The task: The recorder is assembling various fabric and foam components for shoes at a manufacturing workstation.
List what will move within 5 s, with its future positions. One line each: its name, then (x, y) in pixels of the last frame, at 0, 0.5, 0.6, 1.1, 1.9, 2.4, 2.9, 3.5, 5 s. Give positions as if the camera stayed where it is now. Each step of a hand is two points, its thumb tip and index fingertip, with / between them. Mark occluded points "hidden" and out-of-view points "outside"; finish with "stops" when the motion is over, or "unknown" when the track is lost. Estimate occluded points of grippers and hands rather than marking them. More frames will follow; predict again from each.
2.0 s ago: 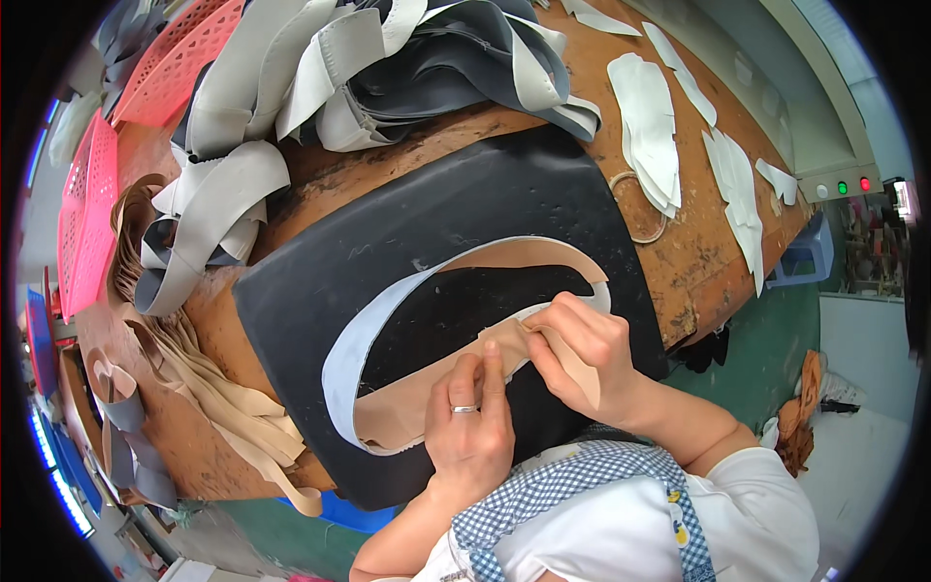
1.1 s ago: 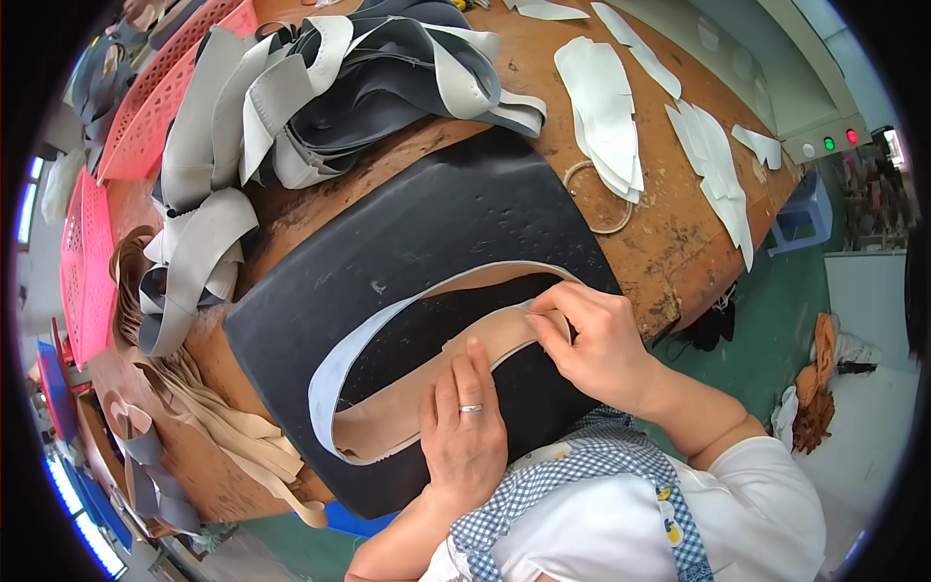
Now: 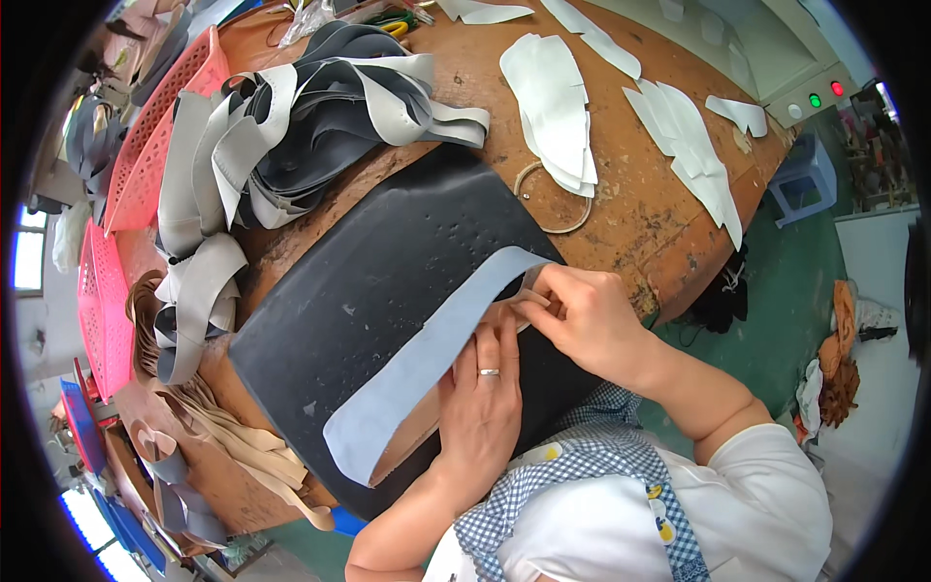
light blue shoe upper with tan lining: (429, 354) (428, 350) (429, 349) (410, 360) (341, 347) (430, 366) (426, 367) (422, 386) (467, 352)
left hand: (498, 376)/(497, 317) (498, 373)/(498, 316) (499, 373)/(500, 316) (497, 350)/(511, 289) (342, 421)/(313, 385) (400, 430)/(395, 400) (388, 426)/(391, 428) (399, 414)/(403, 400) (463, 370)/(474, 359)
right hand: (529, 303)/(542, 299) (537, 287)/(549, 285) (535, 285)/(548, 283) (499, 255)/(507, 230) (414, 309)/(383, 251) (481, 393)/(453, 345) (462, 398)/(443, 383) (461, 350)/(459, 349) (511, 366)/(496, 343)

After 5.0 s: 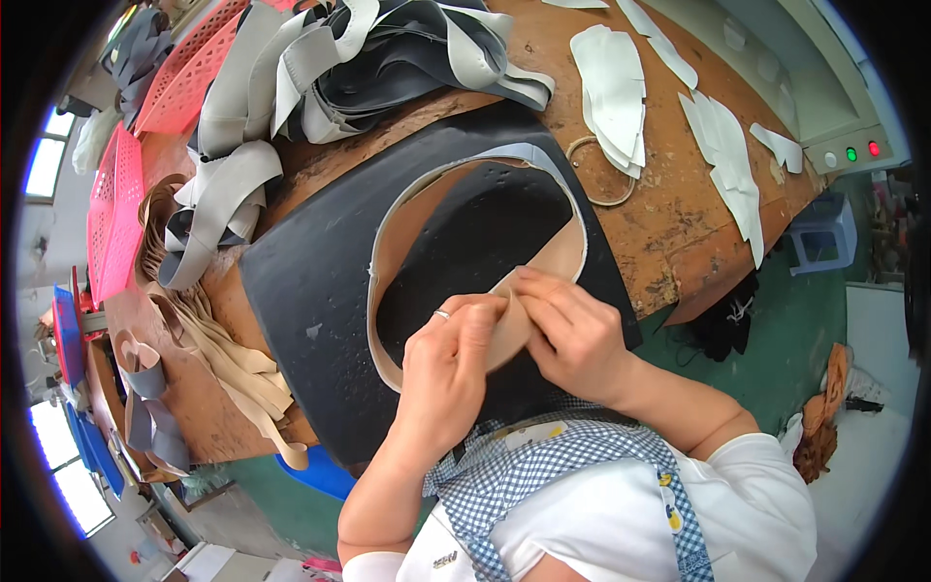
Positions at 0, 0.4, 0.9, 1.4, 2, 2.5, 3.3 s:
light blue shoe upper with tan lining: (495, 298) (493, 285) (507, 288) (510, 293) (499, 310) (496, 311) (520, 287)
left hand: (490, 312)/(500, 307) (494, 297)/(500, 294) (494, 303)/(491, 303) (499, 294)/(488, 300) (479, 327)/(471, 339) (471, 329)/(464, 344) (514, 343)/(523, 296)
right hand: (532, 323)/(525, 295) (538, 324)/(540, 280) (543, 342)/(534, 300) (533, 343)/(530, 291) (520, 357)/(520, 293) (519, 362)/(513, 299) (582, 262)/(575, 256)

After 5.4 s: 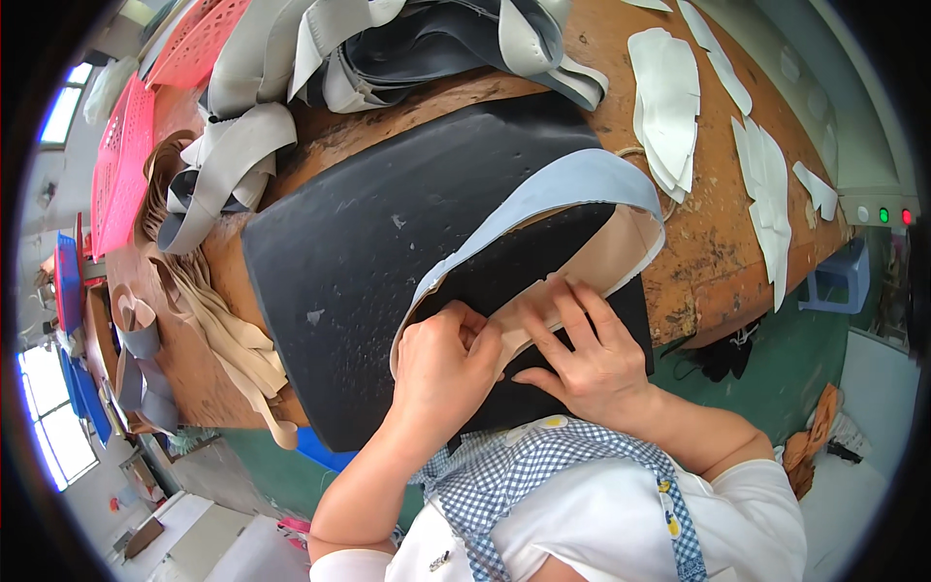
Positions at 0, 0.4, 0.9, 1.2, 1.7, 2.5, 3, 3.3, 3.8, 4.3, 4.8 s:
light blue shoe upper with tan lining: (521, 303) (502, 300) (501, 305) (490, 331) (492, 329) (489, 335) (485, 343) (485, 346) (477, 358) (469, 339) (464, 356)
left hand: (494, 326)/(484, 335) (463, 360)/(461, 365) (462, 360)/(464, 363) (458, 381)/(453, 383) (448, 384)/(448, 388) (442, 390)/(443, 395) (442, 391)/(437, 396) (420, 413)/(414, 415) (412, 415)/(421, 401) (418, 400)/(426, 385) (438, 393)/(434, 394)
right hand: (528, 374)/(528, 308) (513, 386)/(517, 312) (514, 394)/(501, 329) (514, 391)/(499, 324) (509, 410)/(481, 348) (488, 417)/(475, 360) (488, 435)/(457, 377) (501, 432)/(446, 383) (515, 422)/(445, 386) (491, 422)/(446, 377) (469, 393)/(474, 385)

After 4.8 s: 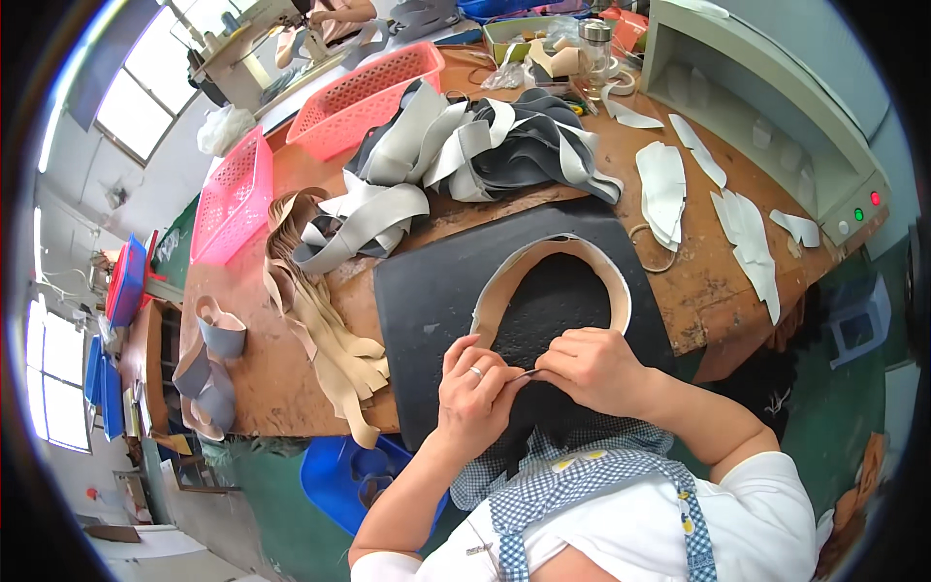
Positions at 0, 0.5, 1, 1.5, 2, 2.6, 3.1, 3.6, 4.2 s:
light blue shoe upper with tan lining: (553, 306) (550, 323) (523, 340) (487, 394) (214, 263) (232, 305) stops
gray shoe upper loop: (371, 218) (371, 218) (371, 218) (371, 218) (371, 218) (390, 219) (371, 245) (337, 410) (533, 283)
small bundle of gray shoe uppers: (335, 230) (335, 230) (335, 230) (335, 230) (335, 230) (335, 230) (358, 218) (403, 211) (384, 229)
left hand: (521, 380)/(520, 373) (524, 289)/(495, 241) (509, 289)/(501, 279) (474, 315)/(470, 312) (211, 297)/(202, 283) (391, 221)/(377, 211) (398, 303)/(399, 292) (271, 408)/(267, 379) (442, 290)/(447, 253)
right hand: (544, 380)/(548, 371) (569, 242)/(569, 236) (538, 258)/(547, 257) (497, 309)/(513, 308) (550, 298)/(548, 305) (537, 306)/(538, 306) (393, 247)/(402, 223) (402, 185)/(412, 160) (619, 230)/(604, 237)

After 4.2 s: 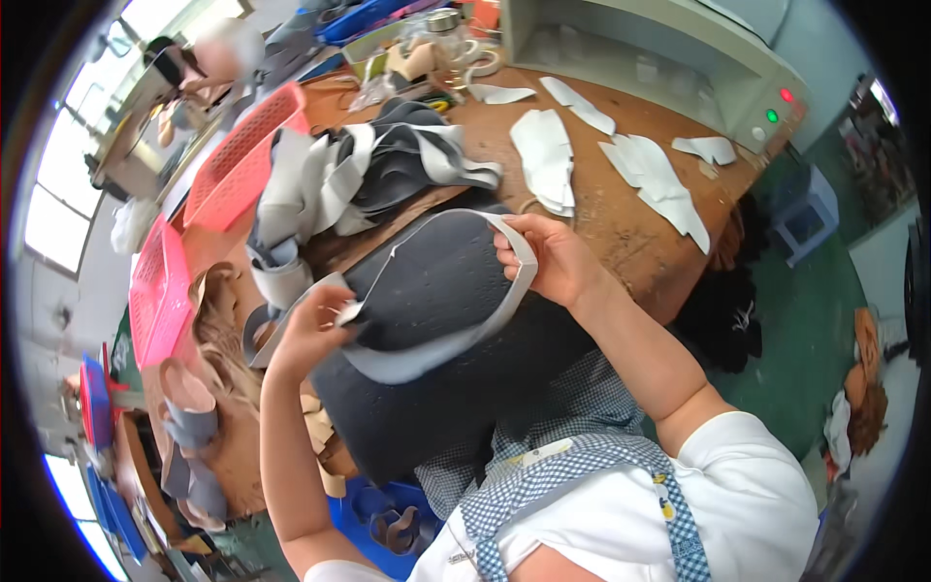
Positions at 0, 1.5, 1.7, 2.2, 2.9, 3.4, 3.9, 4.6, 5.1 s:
gray shoe upper loop: (436, 298) (412, 288) (412, 288) (412, 288) (412, 288) (412, 288) (412, 288) (412, 288) (406, 277)
white notched reinforcement piece: (577, 105) (585, 105) (594, 83) (615, 46) (607, 52) stops
white notched reinforcement piece: hidden (583, 44) (583, 44) (583, 44) (583, 44) (560, 45) (589, 247) (528, 316) (490, 296)
left hand: (355, 330)/(351, 292) outside/(699, 560) (645, 491)/(692, 424) (623, 338)/(634, 293) (544, 357)/(549, 338) (543, 354)/(547, 334) (578, 311)/(538, 248) (464, 342)/(455, 309) (446, 315)/(454, 302)
right hand: (508, 218)/(494, 230) (603, 119)/(608, 118) (605, 108)/(604, 104) (613, 63)/(617, 61) (546, 74)/(543, 75) (573, 42)/(567, 41) (591, 183)/(556, 158) (529, 321)/(513, 313) (494, 312)/(487, 280)

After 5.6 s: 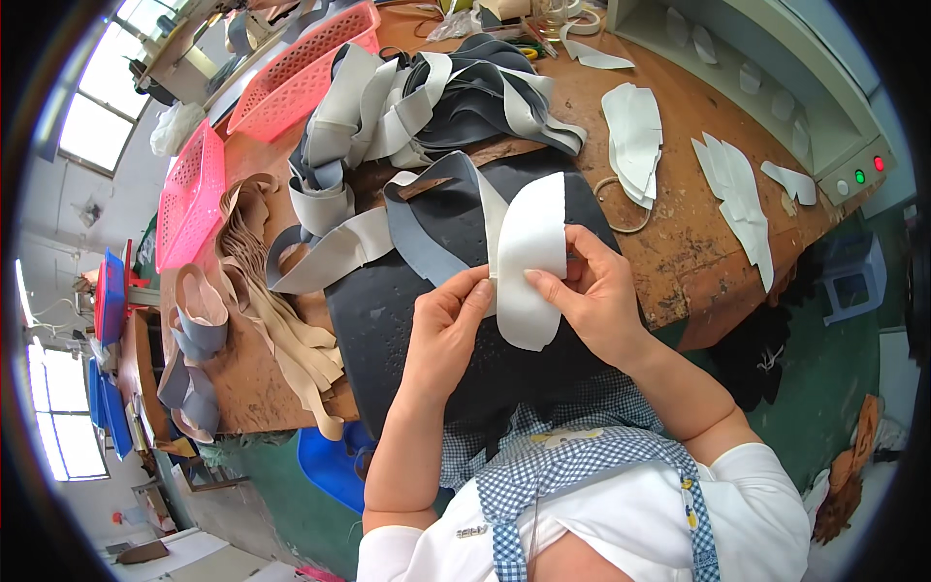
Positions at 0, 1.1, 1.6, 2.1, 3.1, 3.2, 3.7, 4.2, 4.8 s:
gray shoe upper loop: (448, 226) (432, 227) (423, 231) (428, 236) (426, 251) (429, 263) (460, 254) (504, 223) (509, 244)
white notched reinforcement piece: (529, 262) (483, 264) (474, 278) (481, 291) (463, 284) (472, 292) (519, 297) (511, 262) (516, 315)
left hand: (489, 283)/(502, 269) (457, 310)/(456, 291) (471, 311)/(467, 289) (478, 319)/(470, 292) (464, 327)/(445, 333) (457, 331)/(428, 336) (498, 322)/(487, 299) (484, 291)/(458, 296) (491, 296)/(478, 294)
right hand: (532, 277)/(533, 244) (485, 270)/(489, 258) (484, 288)/(490, 263) (488, 271)/(498, 238) (483, 254)/(495, 214) (503, 243)/(513, 209) (540, 276)/(513, 230) (526, 307)/(517, 272) (525, 270)/(510, 283)

